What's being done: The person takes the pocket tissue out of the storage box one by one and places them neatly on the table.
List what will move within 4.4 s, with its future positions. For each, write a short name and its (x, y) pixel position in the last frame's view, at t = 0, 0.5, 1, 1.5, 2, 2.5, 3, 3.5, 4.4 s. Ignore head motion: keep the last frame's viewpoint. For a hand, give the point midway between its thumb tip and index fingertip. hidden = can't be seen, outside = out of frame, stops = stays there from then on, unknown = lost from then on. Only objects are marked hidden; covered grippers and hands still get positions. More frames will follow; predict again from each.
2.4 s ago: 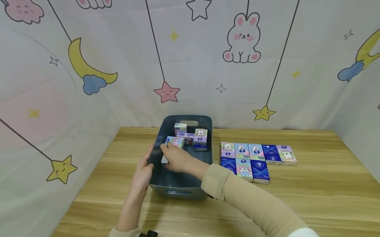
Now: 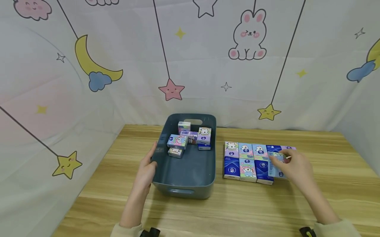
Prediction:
light blue cartoon tissue pack: (276, 165) (282, 171) (281, 172) stops
right hand: (270, 154) (275, 161) (273, 163) (273, 164) (273, 163) (253, 145) (214, 128) (197, 132) (199, 139)

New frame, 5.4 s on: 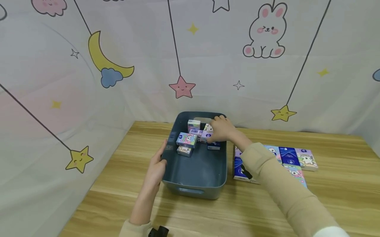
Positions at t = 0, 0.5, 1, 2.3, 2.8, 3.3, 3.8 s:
purple cartoon tissue pack: (208, 133) (216, 124) (243, 131) (305, 168) (314, 175) (314, 178) (314, 178)
right hand: (206, 132) (211, 124) (235, 132) (294, 169) (304, 175) (304, 177) (302, 177)

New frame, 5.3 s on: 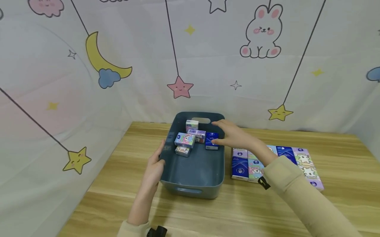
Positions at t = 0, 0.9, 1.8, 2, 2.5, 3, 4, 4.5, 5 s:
dark blue tissue pack: (212, 140) (209, 142) (206, 143) (202, 141) (211, 139) (236, 150) (242, 185) stops
right hand: (209, 132) (208, 145) (202, 141) (200, 141) (205, 139) (227, 149) (235, 184) stops

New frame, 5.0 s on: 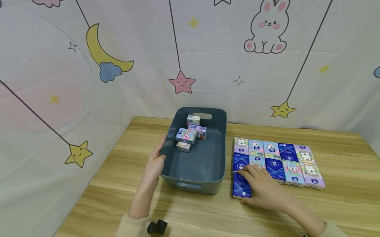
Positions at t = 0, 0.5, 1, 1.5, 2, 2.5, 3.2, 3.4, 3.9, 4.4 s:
light blue cartoon tissue pack: (186, 135) (186, 135) (186, 135) (186, 135) (186, 135) (184, 137) (185, 141) (187, 144) (194, 149) (209, 143)
right hand: (233, 184) (232, 184) (228, 167) (204, 141) (189, 135) (185, 135) (183, 139) (185, 143) (189, 147) (203, 143)

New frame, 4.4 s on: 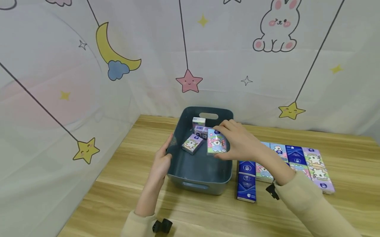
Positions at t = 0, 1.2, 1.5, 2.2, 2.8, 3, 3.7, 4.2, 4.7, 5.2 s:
light blue cartoon tissue pack: (217, 142) (265, 182) (268, 187) (266, 190) (265, 196) stops
right hand: (210, 142) (256, 181) (258, 186) (256, 189) (253, 176) (246, 164) (208, 133) (191, 140) (190, 140) (188, 142)

